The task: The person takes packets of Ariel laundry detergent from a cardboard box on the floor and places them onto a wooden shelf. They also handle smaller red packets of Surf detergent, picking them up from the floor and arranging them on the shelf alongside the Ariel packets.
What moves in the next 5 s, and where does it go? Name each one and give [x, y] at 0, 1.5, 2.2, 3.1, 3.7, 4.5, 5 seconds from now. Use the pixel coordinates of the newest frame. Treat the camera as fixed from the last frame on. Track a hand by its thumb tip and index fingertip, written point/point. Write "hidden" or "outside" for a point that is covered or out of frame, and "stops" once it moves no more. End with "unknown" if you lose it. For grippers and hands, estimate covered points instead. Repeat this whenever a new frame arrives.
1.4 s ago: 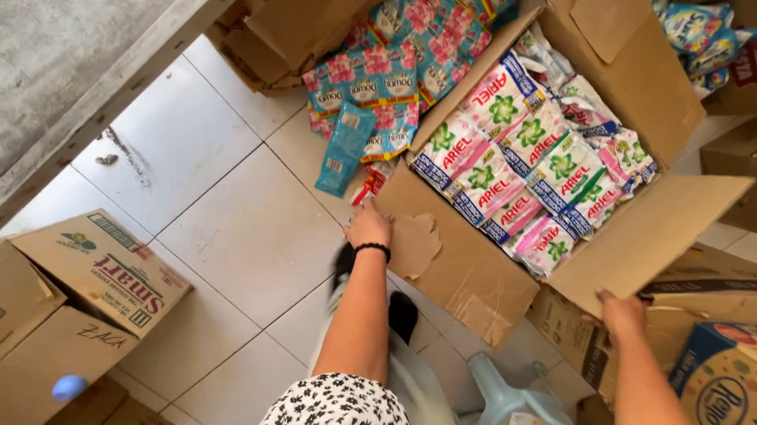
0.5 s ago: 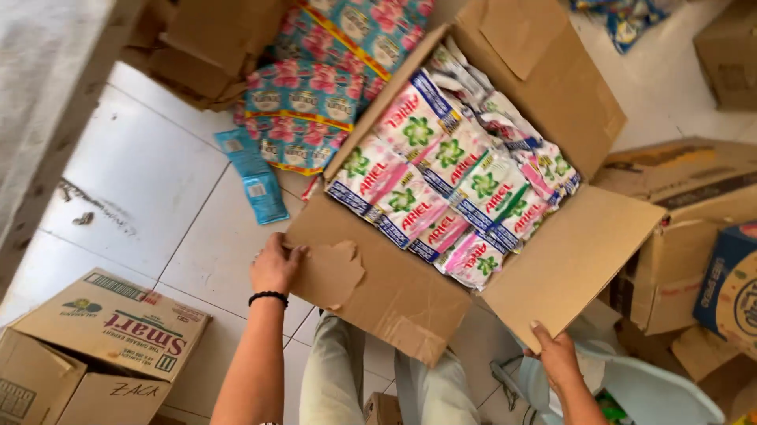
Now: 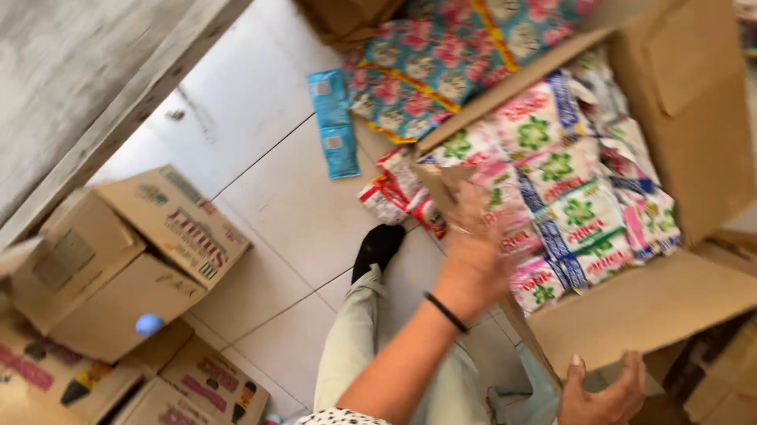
red Surf packet bundle: [426, 213] [432, 208] [406, 210] outside hidden hidden hidden
left hand: [518, 258]/[517, 208] [409, 190]/[390, 173] [385, 199]/[370, 185] outside unknown
right hand: [578, 358]/[636, 359] [451, 209]/[448, 206] [413, 215]/[419, 201] outside unknown

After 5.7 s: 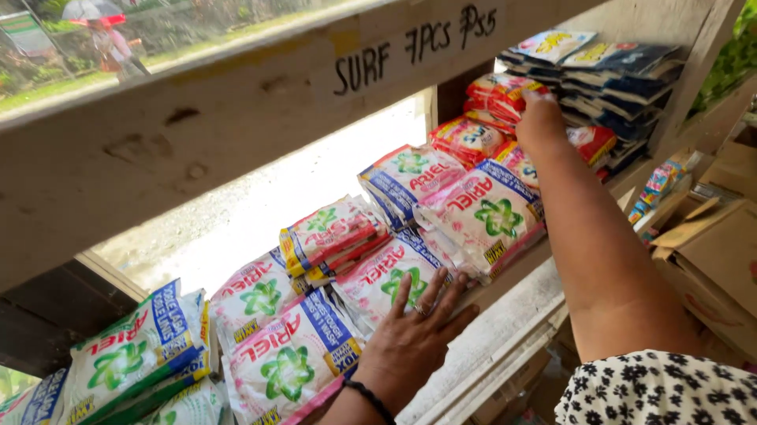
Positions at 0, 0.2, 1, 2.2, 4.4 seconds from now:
red Surf packet bundle: [505, 98] [509, 77] stops
left hand: [444, 348]/[476, 304] [441, 343]/[476, 301] outside outside outside
right hand: [521, 103]/[521, 85] [524, 117]/[532, 109] outside outside unknown

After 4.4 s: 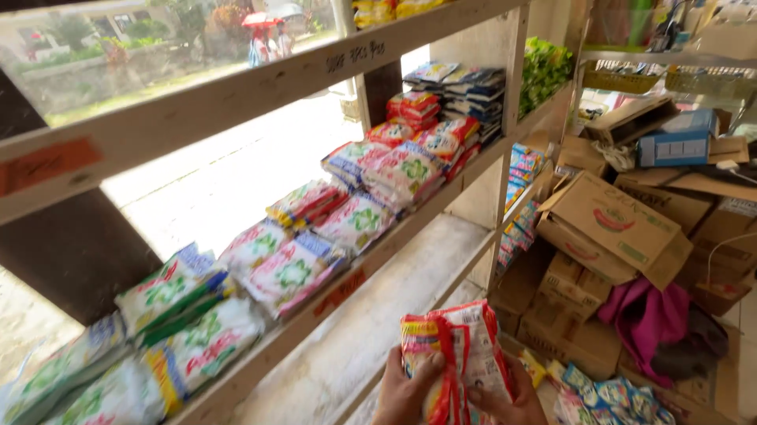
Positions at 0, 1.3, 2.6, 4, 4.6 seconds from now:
red Surf packet: [423, 360] [413, 154] [424, 126] hidden hidden
left hand: [432, 356]/[424, 342] [414, 153]/[385, 142] [427, 144]/[397, 129] outside outside

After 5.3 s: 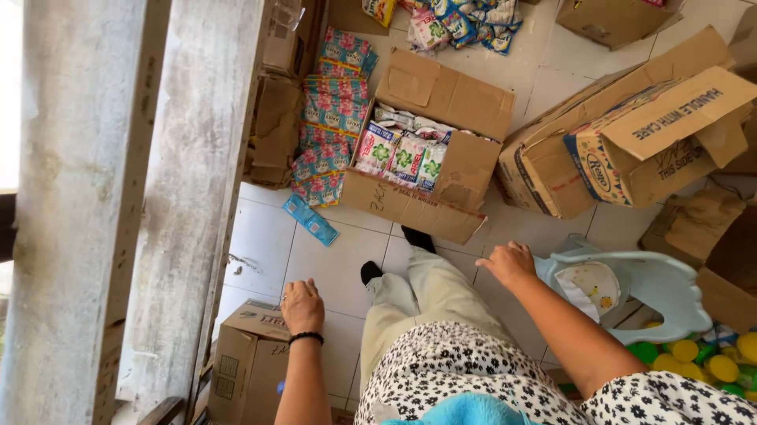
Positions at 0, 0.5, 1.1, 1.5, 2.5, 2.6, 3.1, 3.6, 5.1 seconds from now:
open cardboard box of Ariel packets: [426, 151] [426, 151] [420, 166] [417, 176] [457, 144] stops
green and white Ariel packet strip: [432, 166] [432, 166] [432, 166] [432, 166] [430, 169] [432, 170] [440, 209] [412, 269] [468, 191]
left hand: [309, 280]/[305, 289] [390, 237]/[381, 223] [399, 242]/[395, 238] [391, 247]/[389, 240] [409, 204]/[407, 203] [406, 203]/[404, 204] [420, 213]/[421, 212] [386, 231]/[407, 234] [495, 297]/[450, 214]
right hand: [481, 264]/[495, 266] [461, 232]/[470, 206] [418, 248]/[425, 249] [427, 219]/[418, 207] [432, 180]/[436, 181] [428, 187]/[431, 185] [448, 226]/[443, 217] [432, 281]/[423, 274] [535, 240]/[518, 238]

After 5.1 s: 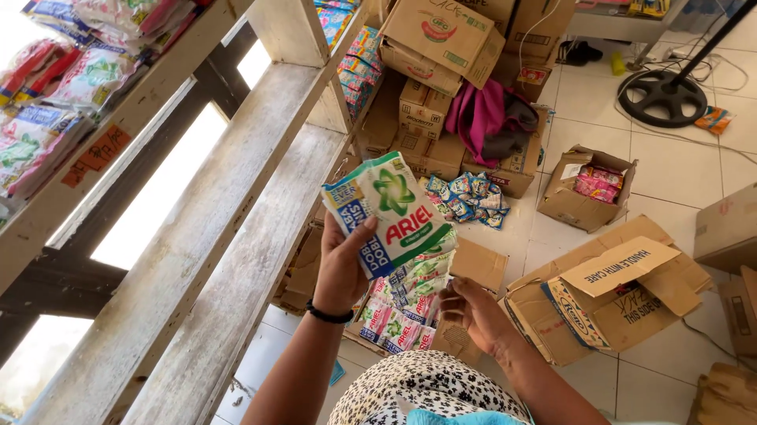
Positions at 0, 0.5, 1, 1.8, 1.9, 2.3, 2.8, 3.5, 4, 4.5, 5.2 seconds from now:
green and white Ariel packet strip: [388, 215] [427, 278] [403, 299] [325, 385] [305, 400] outside [210, 370] [191, 343] [237, 327] [181, 342] [222, 350]
left hand: [371, 222]/[358, 192] [406, 282]/[400, 241] [368, 303]/[368, 260] [282, 396]/[282, 340] [266, 411]/[265, 353] [150, 402]/[187, 373] [169, 389]/[211, 371] [161, 360]/[179, 346] [170, 371]/[186, 333] [112, 381]/[139, 357] [176, 377]/[191, 362]
right hand: [455, 283]/[449, 287] [447, 263]/[416, 267] [454, 250]/[401, 259] [328, 372]/[329, 354] [306, 393]/[311, 366] outside/[211, 405] [139, 401]/[154, 362] [263, 295]/[269, 296] [237, 299]/[231, 331] [226, 299]/[205, 311] [230, 331]/[232, 321]

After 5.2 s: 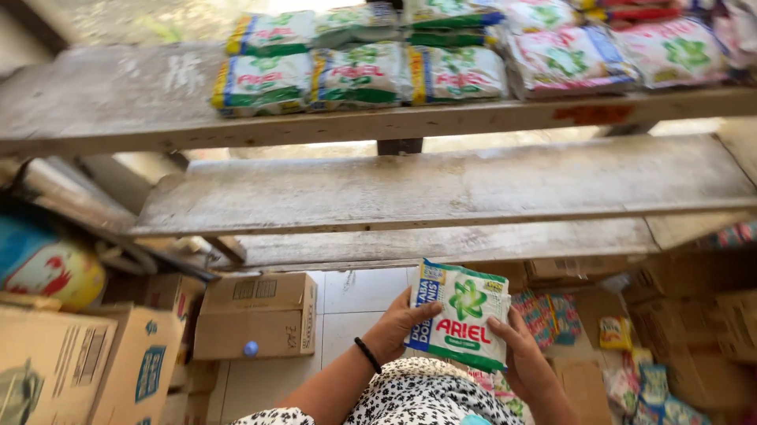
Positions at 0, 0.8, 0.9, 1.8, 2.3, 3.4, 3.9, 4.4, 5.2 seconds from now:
open cardboard box of Ariel packets: [574, 396] [574, 396] [574, 396] [574, 396] [574, 396] [574, 396] [574, 396] [574, 396] outside
green and white Ariel packet strip: [461, 314] [325, 276] [293, 271] outside [165, 37] [178, 17] [200, 48] hidden hidden
left hand: [438, 303]/[439, 294] [271, 315]/[275, 266] [241, 313]/[243, 260] [119, 20]/outside [156, 44]/[141, 31] [181, 79]/[159, 16] unknown
right hand: [491, 321]/[484, 304] [367, 292]/[385, 243] [338, 294]/[359, 232] [150, 21]/outside [184, 42]/[194, 25] [190, 73]/[177, 23] [296, 251]/[292, 239] [402, 350]/[400, 347] outside

